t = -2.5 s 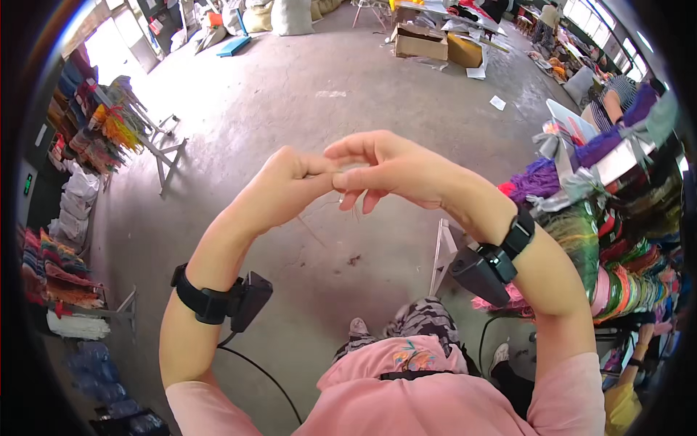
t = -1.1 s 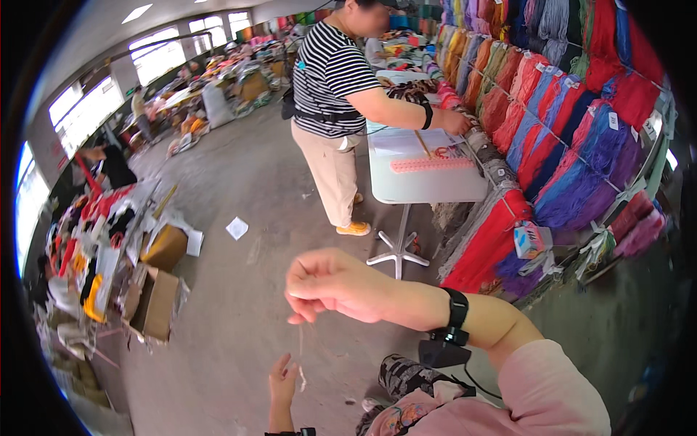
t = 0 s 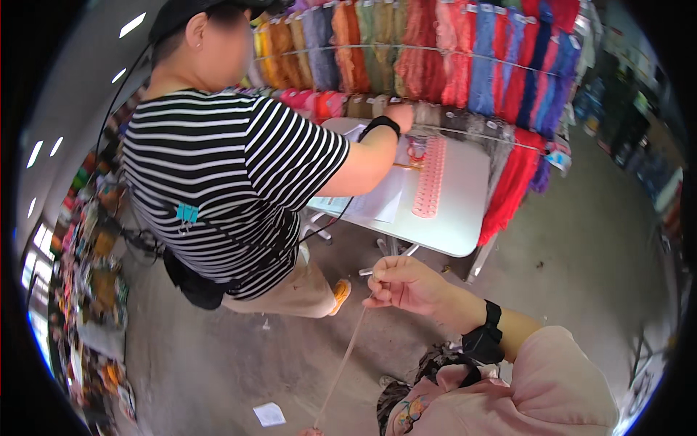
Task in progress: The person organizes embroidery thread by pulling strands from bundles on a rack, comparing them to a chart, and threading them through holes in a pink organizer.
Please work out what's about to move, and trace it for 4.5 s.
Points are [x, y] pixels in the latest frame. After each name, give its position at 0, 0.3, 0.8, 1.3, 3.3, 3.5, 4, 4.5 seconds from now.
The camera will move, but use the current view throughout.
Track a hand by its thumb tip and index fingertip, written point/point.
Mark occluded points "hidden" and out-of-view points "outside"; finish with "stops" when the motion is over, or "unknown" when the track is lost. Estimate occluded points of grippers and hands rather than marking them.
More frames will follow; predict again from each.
pink perforated thread organizer: [431, 177] [431, 177] [431, 177] [431, 177] [440, 188] stops
beige thread strands: [343, 365] [329, 359] [433, 337] [562, 155] [431, 201] [432, 200] [431, 203] [436, 225]
left hand: [298, 417]/[303, 415] [261, 382]/[268, 380] [307, 393]/[309, 393] [420, 215]/[418, 205] [415, 207]/[417, 211] [420, 207]/[423, 212] [419, 215]/[418, 219] [277, 258]/[274, 261]
right hand: [380, 273]/[381, 279] [377, 287]/[378, 292] [560, 257]/[555, 257] [485, 160]/[481, 160] [445, 215]/[442, 200] [444, 214]/[441, 200] [446, 212]/[442, 199] [445, 212]/[443, 195]

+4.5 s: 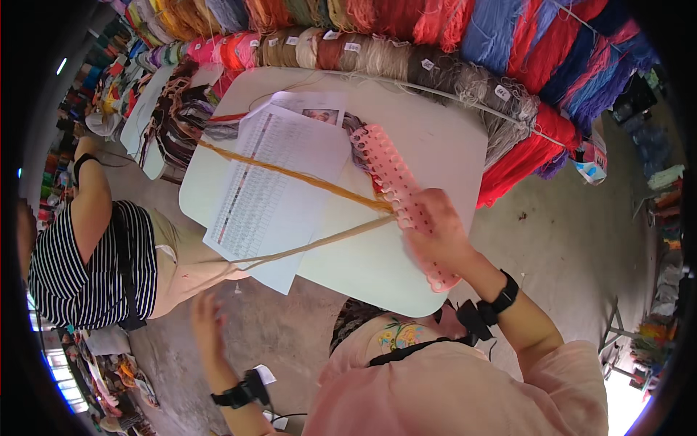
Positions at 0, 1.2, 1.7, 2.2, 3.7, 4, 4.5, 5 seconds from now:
pink perforated thread organizer: [405, 201] [426, 177] [427, 177] [428, 176] [400, 208] [296, 324] [188, 379] [162, 301]
printed color chart sheets: [278, 196] [323, 221] [326, 218] [329, 219] [321, 273] [256, 356] [193, 419] [139, 402]
beige thread strands: [310, 246] [310, 246] [310, 246] [310, 246] [384, 316] [289, 402] [225, 408] [185, 331]
left hand: [205, 298]/[205, 292] [329, 290]/[319, 267] [330, 276]/[318, 248] [335, 266]/[322, 233] [295, 307]/[297, 298] [252, 380]/[252, 371] [215, 435]/[211, 430] [161, 421]/[160, 418]
right hand: [409, 235]/[409, 207] [449, 207]/[455, 212] [449, 207]/[455, 211] [450, 209]/[454, 212] [435, 249]/[438, 240] [357, 366]/[352, 362] [203, 384]/[201, 381] [165, 302]/[167, 299]

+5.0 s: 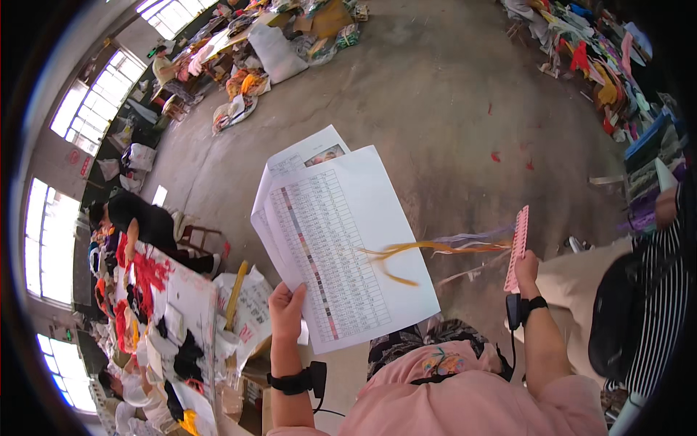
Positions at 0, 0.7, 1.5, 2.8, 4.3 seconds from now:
pink perforated thread organizer: [517, 249] [528, 189] [588, 150] [674, 192] [664, 219]
printed color chart sheets: [348, 249] [481, 76] [592, 85] [655, 210] [656, 212]
beige thread strands: [468, 274] hidden hidden hidden [655, 188]
left hand: [302, 287]/[305, 279] [440, 70]/[444, 71] [570, 67]/[572, 71] [648, 192]/[648, 196] [672, 184]/[671, 186]
right hand: [520, 255]/[523, 258] [527, 202]/[530, 209] [581, 152]/[581, 155] [668, 186]/[667, 187] [657, 199]/[662, 205]

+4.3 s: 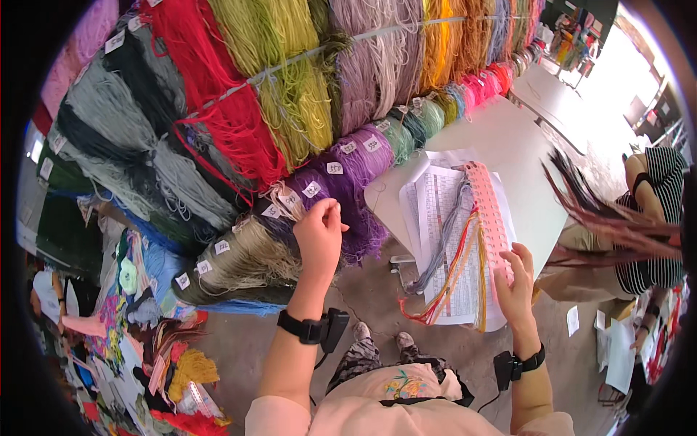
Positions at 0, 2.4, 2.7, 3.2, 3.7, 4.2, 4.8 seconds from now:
purple thread strand: hidden hidden hidden [529, 257] [482, 249] [478, 248] [461, 262]
left hand: [340, 206]/[338, 205] [460, 260]/[461, 253] [473, 272]/[473, 269] [483, 266]/[477, 255] [481, 244]/[485, 244] [481, 245]/[483, 246] [445, 258]/[444, 265]

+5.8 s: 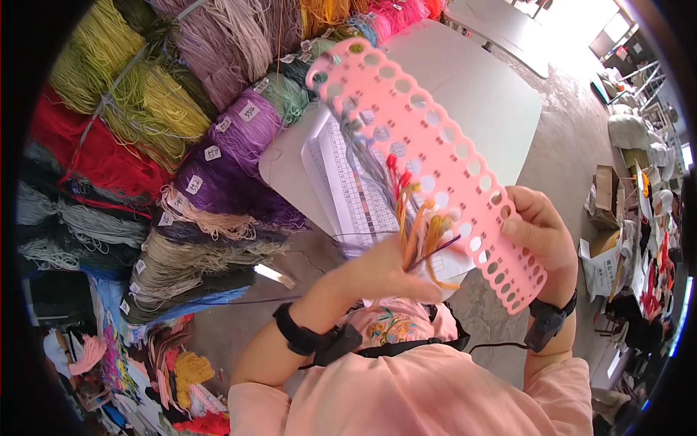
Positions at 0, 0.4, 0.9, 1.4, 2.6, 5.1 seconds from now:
pink perforated thread organizer: [441, 163] [484, 132] [450, 134] [461, 136] stops
purple thread strand: [430, 254] [406, 177] hidden hidden hidden [380, 150]
left hand: [433, 289]/[438, 240] [240, 260]/[247, 244] [176, 243]/[175, 234] unknown
right hand: [505, 228]/[492, 219] [513, 159]/[502, 160] [464, 154]/[467, 131] [402, 186]/[392, 167] [406, 178]/[397, 158] unknown

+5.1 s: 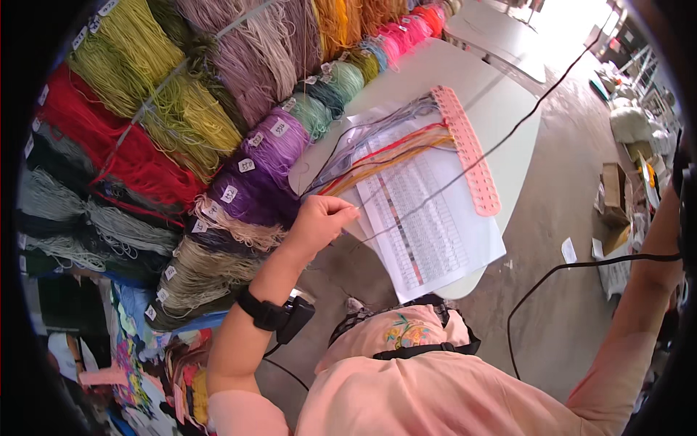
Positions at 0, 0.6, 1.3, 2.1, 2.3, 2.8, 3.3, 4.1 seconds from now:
pink perforated thread organizer: [468, 149] [468, 149] [466, 149] [467, 151] [404, 180] [446, 184] [388, 213] [391, 213]
dark plum thread strand: hidden [527, 117] [511, 160] [475, 171] [448, 168] [472, 147] [451, 167] [460, 173]
left hand: [356, 209]/[358, 215] [450, 182]/[452, 181] [462, 164]/[466, 169] [471, 175]/[471, 176] [381, 177]/[382, 185] [395, 171]/[398, 186] [371, 243]/[376, 242] [403, 241]/[412, 242]

